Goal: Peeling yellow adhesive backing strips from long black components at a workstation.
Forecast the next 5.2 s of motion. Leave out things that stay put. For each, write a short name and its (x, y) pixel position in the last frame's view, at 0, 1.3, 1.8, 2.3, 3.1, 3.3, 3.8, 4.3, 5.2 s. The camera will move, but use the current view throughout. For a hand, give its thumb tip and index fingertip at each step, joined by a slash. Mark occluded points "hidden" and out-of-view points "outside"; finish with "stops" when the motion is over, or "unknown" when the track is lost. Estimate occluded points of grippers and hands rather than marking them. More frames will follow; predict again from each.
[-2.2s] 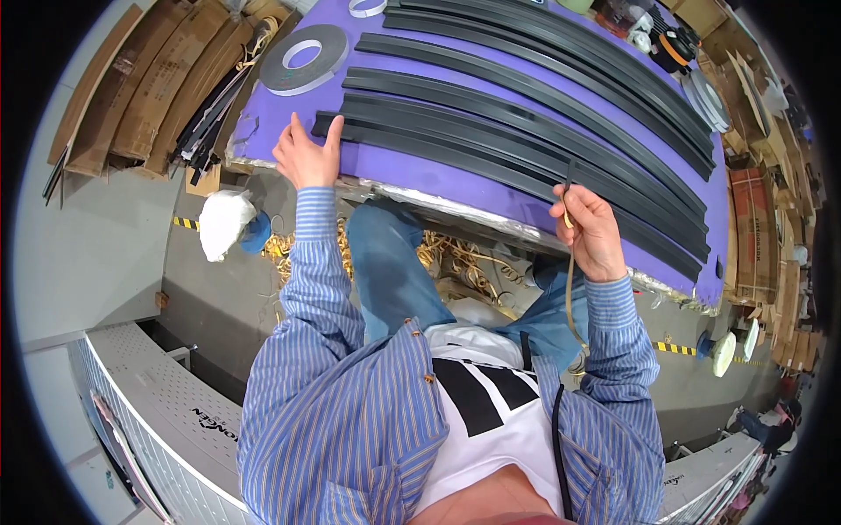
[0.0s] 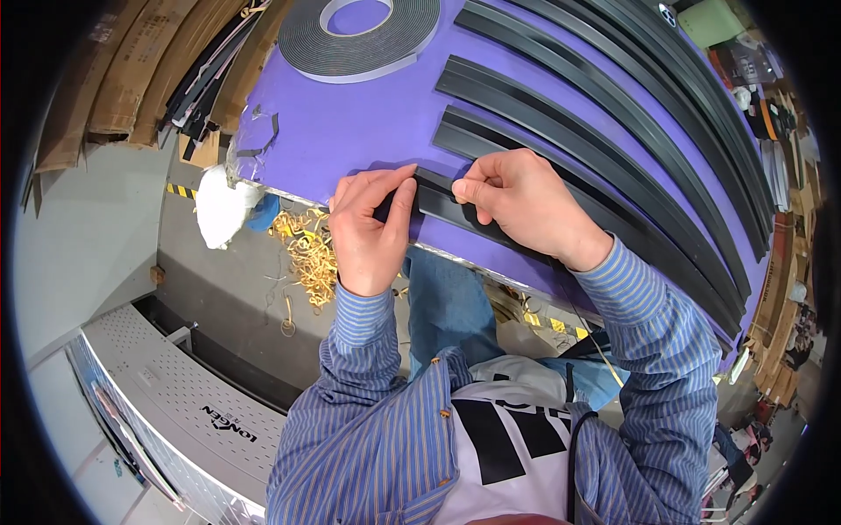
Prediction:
long black plastic trim piece: hidden (584, 273) (569, 268) (566, 273) (593, 235) (602, 236) (620, 243) stops
thin black foam tape strip: (565, 276) (607, 289) (633, 296) (634, 296) hidden hidden hidden hidden (626, 307)
yellow adhesive backing strip: (585, 325) (615, 329) (637, 314) (640, 318) (607, 275) (597, 263) (569, 233) (573, 222) (625, 321)
right hand: (460, 190)/(472, 205) (526, 226)/(534, 233) (590, 255)/(595, 267) (589, 255)/(595, 266) (594, 242)/(592, 254) (588, 229)/(588, 242) (590, 233)/(591, 245) (593, 230)/(593, 235) (601, 221)/(599, 228)

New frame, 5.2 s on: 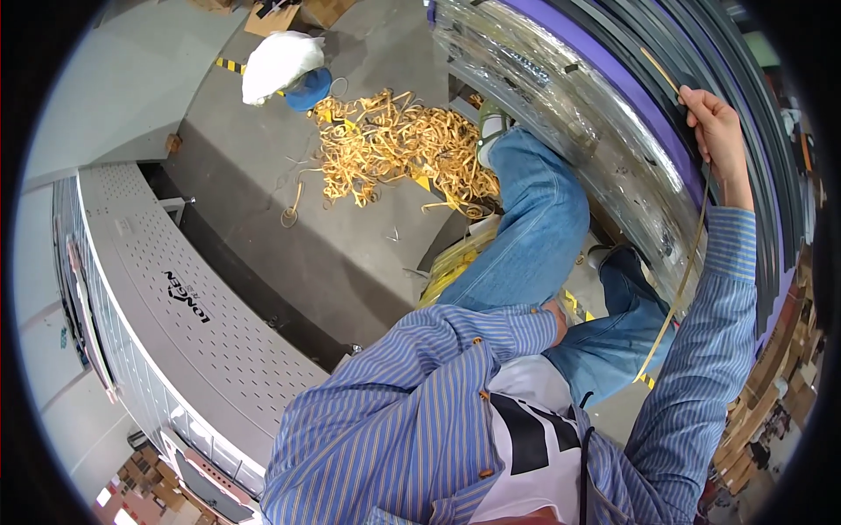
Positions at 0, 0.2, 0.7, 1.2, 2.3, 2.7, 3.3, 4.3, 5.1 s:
thin black foam tape strip: (706, 197) (704, 192) (709, 192) (708, 198) (770, 313) (748, 331) (722, 276) (761, 312) (760, 327)
yellow adhesive backing strip: (703, 214) (700, 208) (709, 212) (716, 217) (785, 331) (766, 384) (730, 367) (778, 377) (741, 413)
left hand: (536, 325)/(530, 320) (545, 333)/(543, 329) (560, 321)/(554, 318) (568, 19)/(554, 4) (742, 218)/(739, 205) (752, 259)/(750, 242) (761, 319)/(764, 301) (762, 363)/(767, 348) (757, 383)/(763, 373)
right hand: (688, 90)/(685, 106) (689, 90)/(686, 108) (689, 89)/(686, 105) (685, 92)/(684, 109) (772, 325)/(764, 331) (757, 385)/(750, 388) (729, 399)/(724, 398) (771, 355)/(770, 349) (754, 402)/(754, 399)

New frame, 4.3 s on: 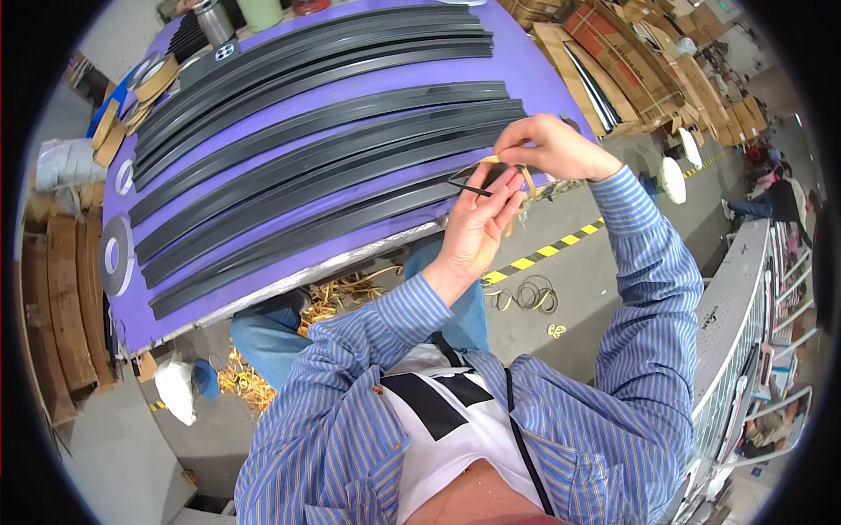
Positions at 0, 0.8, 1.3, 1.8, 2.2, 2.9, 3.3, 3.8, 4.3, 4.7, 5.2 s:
thin black foam tape strip: (427, 188) (460, 180) (454, 174) (449, 173) (453, 175) (381, 167) (308, 209) (311, 214) (390, 202) (389, 208) (391, 211)
yellow adhesive backing strip: (523, 171) (606, 195) (608, 198) (588, 174) (588, 174) (588, 174) (588, 174) (588, 174) (588, 174) (588, 174) hidden
left hand: (503, 190)/(500, 163) (549, 186)/(550, 161) (565, 169)/(567, 159) (568, 163)/(568, 153) (577, 177)/(578, 151) (512, 245)/(520, 227) (151, 291)/(148, 285) (157, 288)/(156, 290) (147, 303)/(146, 303) (143, 307)/(143, 307) (130, 322)/(122, 320)
right hand: (508, 161)/(503, 157) (618, 152)/(616, 148) (615, 159)/(614, 157) (604, 148)/(603, 130) (581, 176)/(568, 160) (569, 123)/(566, 127) (577, 122)/(577, 126) (591, 120)/(601, 133) (560, 148)/(563, 153) (557, 150)/(558, 155) (556, 149)/(555, 153)

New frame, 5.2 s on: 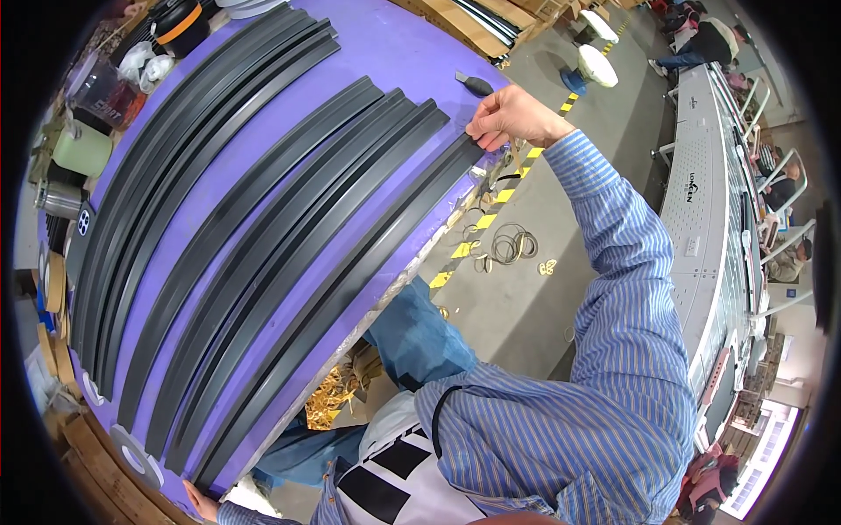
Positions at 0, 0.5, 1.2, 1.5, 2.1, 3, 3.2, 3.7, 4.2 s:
thin black foam tape strip: (325, 289) (324, 294) (307, 329) (294, 338) (298, 331) (261, 372) (253, 378) (265, 370) (259, 385)
left hand: (183, 493)/(176, 496) (191, 490)/(188, 488) (179, 473)/(169, 471) (376, 256)/(369, 242) (441, 185)/(439, 179) (397, 228)/(393, 227) (367, 260)/(365, 254) (257, 394)/(252, 389) (210, 459)/(203, 457)
right hand: (471, 125)/(472, 129) (469, 127)/(472, 131) (454, 152)/(459, 156) (450, 157)/(456, 161) (447, 157)/(452, 161) (458, 140)/(465, 144) (461, 139)/(467, 142) (465, 132)/(473, 136) (473, 125)/(482, 129)

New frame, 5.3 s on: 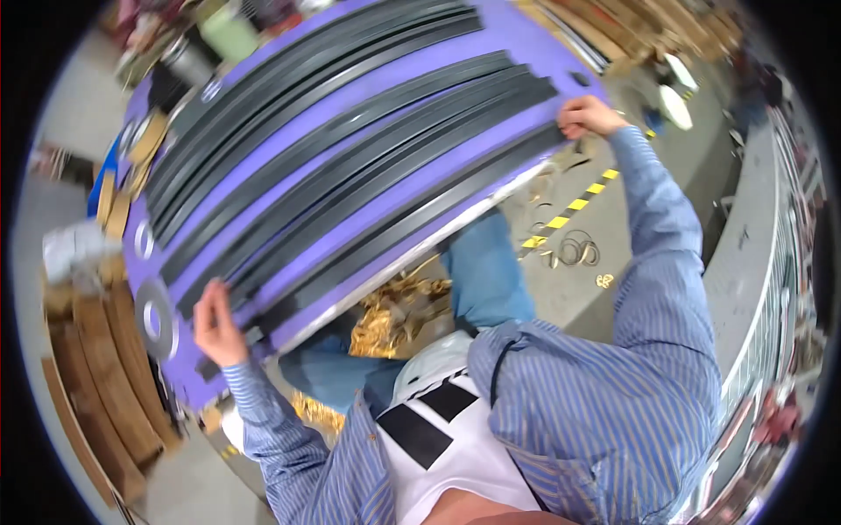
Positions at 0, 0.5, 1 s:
thin black foam tape strip: (396, 222) (416, 184) hidden
left hand: (222, 290)/(218, 280) (556, 129)/(557, 124) (553, 133)/(555, 127)
right hand: (564, 117)/(566, 123) (564, 124)/(562, 126) (578, 96)/(580, 96)

